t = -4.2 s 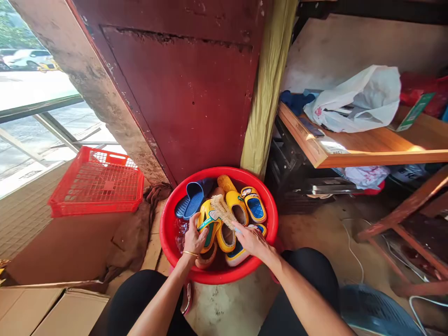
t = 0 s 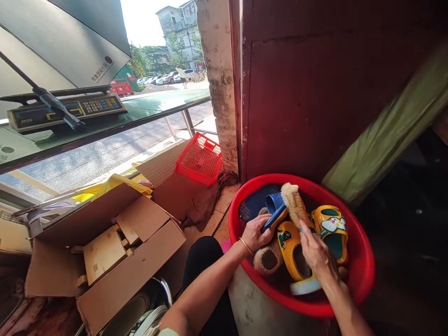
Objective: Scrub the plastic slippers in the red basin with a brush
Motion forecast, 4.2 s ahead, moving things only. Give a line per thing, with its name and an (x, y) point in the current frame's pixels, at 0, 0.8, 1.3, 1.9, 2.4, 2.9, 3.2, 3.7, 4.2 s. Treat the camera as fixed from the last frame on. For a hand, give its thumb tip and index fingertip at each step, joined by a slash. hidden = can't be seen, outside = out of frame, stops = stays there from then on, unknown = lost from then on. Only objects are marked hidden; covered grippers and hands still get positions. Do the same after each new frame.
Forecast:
scrub brush with blue handle: (296, 208) (297, 233) (294, 217) (299, 218) (298, 232) (293, 228) (276, 216) (293, 212) (338, 206)
left hand: (271, 233)/(277, 223) (264, 222)/(260, 220) (266, 220)/(263, 217) (263, 224)/(259, 210) (271, 243)/(269, 218) (270, 234)/(266, 216) (270, 224)/(267, 214) (262, 227)/(263, 218) unknown
right hand: (304, 238)/(301, 223) (308, 260)/(301, 244) (300, 246)/(295, 230) (308, 246)/(304, 229) (310, 258)/(301, 242) (304, 256)/(296, 237) (291, 245)/(285, 228) (301, 239)/(299, 224) (330, 242)/(336, 224)

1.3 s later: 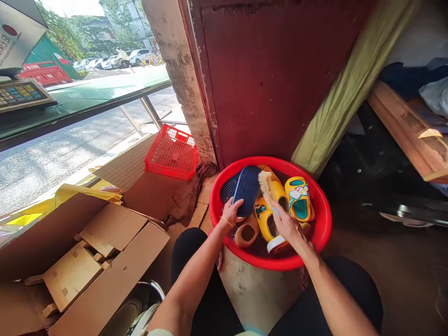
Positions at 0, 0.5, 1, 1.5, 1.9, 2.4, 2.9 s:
scrub brush with blue handle: (268, 192) (272, 193) (273, 205) (269, 203) (252, 194) (267, 188) (300, 175)
left hand: (243, 200)/(241, 198) (240, 204)/(236, 193) (251, 219)/(247, 198) (249, 212)/(244, 197) (246, 203)/(243, 195) (239, 207)/(240, 199) unknown
right hand: (275, 216)/(270, 204) (281, 215)/(278, 201) (284, 224)/(276, 213) (279, 224)/(271, 210) (267, 217)/(261, 203) (275, 211)/(273, 197) (295, 207)/(299, 191)

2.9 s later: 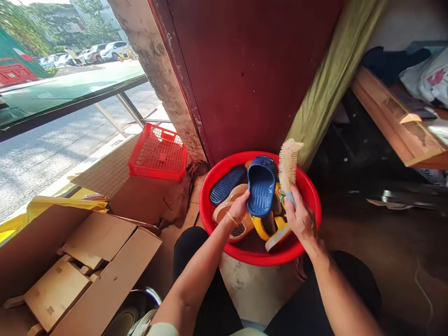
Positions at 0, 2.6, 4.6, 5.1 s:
scrub brush with blue handle: (288, 170) (244, 210) (235, 201) (252, 201)
beige plastic sandal: (230, 203) (230, 182) (237, 187) (230, 185)
right hand: (284, 203)/(287, 186) (260, 230)/(252, 216) (254, 225)/(246, 211) (278, 218)/(268, 207)

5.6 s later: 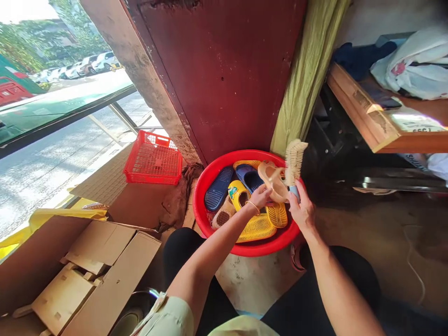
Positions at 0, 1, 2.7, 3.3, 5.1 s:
scrub brush with blue handle: (248, 197) (259, 196) (250, 185) (244, 193) (230, 192)
navy blue slide slipper: (219, 189) (221, 181) (222, 191) (222, 201) (229, 187)
left hand: (273, 187)/(274, 187) (226, 195)/(213, 187) (214, 196)/(225, 196) (212, 195)/(220, 196) (225, 201)/(233, 198)

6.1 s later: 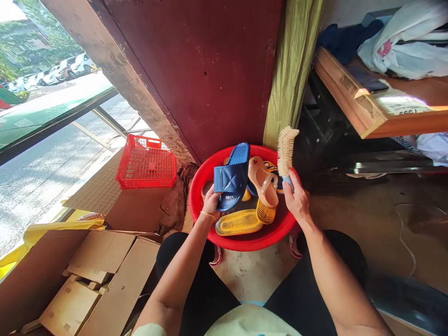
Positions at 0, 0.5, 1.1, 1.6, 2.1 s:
scrub brush with blue handle: (286, 155) (280, 169) (263, 197) (236, 198) (227, 209)
navy blue slide slipper: (232, 177) (258, 177) stops
yellow clog with white-edged ribbed sole: (239, 223) (239, 223) (228, 230) (206, 211) (209, 204)
left hand: (226, 191)/(224, 183) (245, 224)/(243, 206) (232, 232)/(232, 207) (220, 220)/(210, 197) (225, 219)/(210, 195)
right hand: (285, 185)/(289, 171) (284, 191)/(285, 180) (274, 220)/(271, 204) (252, 223)/(248, 207) (239, 229)/(234, 216)

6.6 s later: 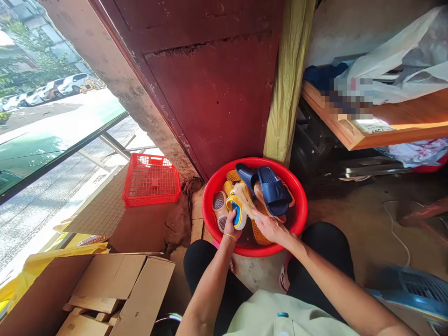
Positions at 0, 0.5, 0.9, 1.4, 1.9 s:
scrub brush with blue handle: (245, 201) (288, 197) (287, 182) (273, 186) (265, 196)
yellow cartoon slipper with blue insole: (237, 212) (252, 178) (263, 177) (278, 176) (278, 176)
left hand: (236, 210)/(237, 207) (250, 183)/(249, 180) unknown
right hand: (257, 221)/(251, 211) (298, 220)/(294, 208) (295, 201)/(292, 191) (283, 207)/(280, 194) (277, 213)/(272, 202)

